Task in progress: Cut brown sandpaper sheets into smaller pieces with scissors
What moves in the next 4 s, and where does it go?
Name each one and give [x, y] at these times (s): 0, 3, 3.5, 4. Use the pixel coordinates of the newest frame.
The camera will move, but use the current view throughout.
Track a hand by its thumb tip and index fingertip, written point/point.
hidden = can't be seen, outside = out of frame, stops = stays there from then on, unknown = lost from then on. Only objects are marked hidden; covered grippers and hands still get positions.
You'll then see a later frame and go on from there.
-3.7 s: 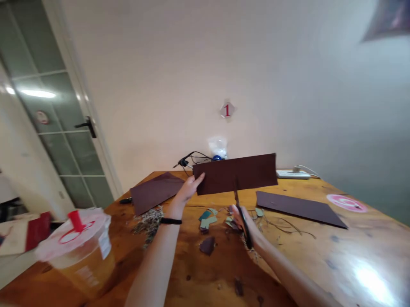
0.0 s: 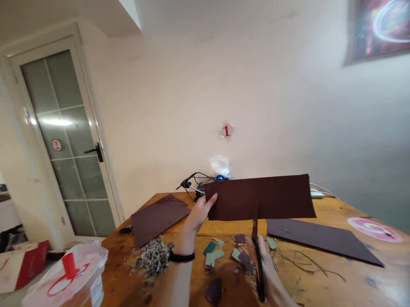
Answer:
brown sandpaper strip: [258, 198] [236, 202] [237, 206] [233, 215]
black-handled scissors: [258, 254] [251, 249] [251, 245] [250, 254]
left hand: [221, 194]/[222, 198] [210, 200]/[210, 201] [215, 205]/[216, 208] [212, 214]/[213, 215]
right hand: [249, 236]/[248, 243] [235, 233]/[245, 249] [239, 231]/[249, 250] [237, 233]/[249, 261]

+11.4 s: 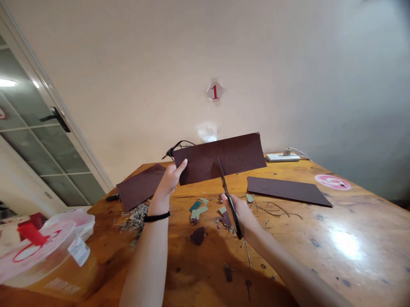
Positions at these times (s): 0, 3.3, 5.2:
brown sandpaper strip: [220, 159] [201, 152] hidden
left hand: [188, 160]/[187, 169] [176, 160]/[177, 161] unknown

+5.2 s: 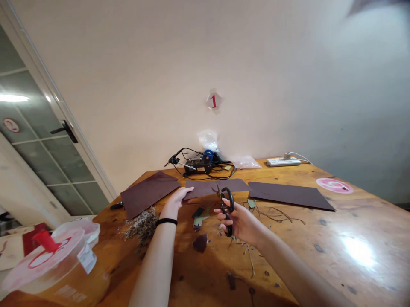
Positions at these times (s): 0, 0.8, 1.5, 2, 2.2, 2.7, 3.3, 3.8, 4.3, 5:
brown sandpaper strip: hidden [216, 188] [220, 166] [221, 166] [222, 167] [221, 170] [223, 168] [224, 167] [225, 168] [227, 170]
black-handled scissors: [225, 207] [222, 211] [229, 207] [232, 205] [232, 205] [233, 205] [234, 201] stops
right hand: [221, 199]/[221, 210] [219, 204]/[218, 213] [222, 200]/[222, 208] [223, 198]/[224, 210] [223, 198]/[227, 212] [223, 199]/[227, 214] [225, 197]/[230, 212] stops

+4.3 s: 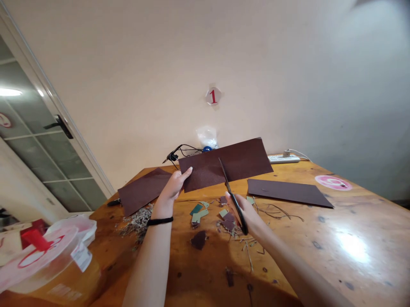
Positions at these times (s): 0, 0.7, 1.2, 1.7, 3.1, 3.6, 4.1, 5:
brown sandpaper strip: [224, 165] [226, 167] [227, 168] [232, 171] [230, 171] [234, 171] [232, 174] [230, 177]
black-handled scissors: [233, 198] [233, 198] [234, 197] hidden [238, 196] [240, 195] stops
left hand: [196, 169]/[197, 173] [198, 169]/[199, 174] [199, 169]/[198, 176] [206, 172]/[204, 179] [207, 171]/[201, 179] [209, 173]/[205, 178] [210, 176]/[208, 178] [210, 176]/[208, 178]

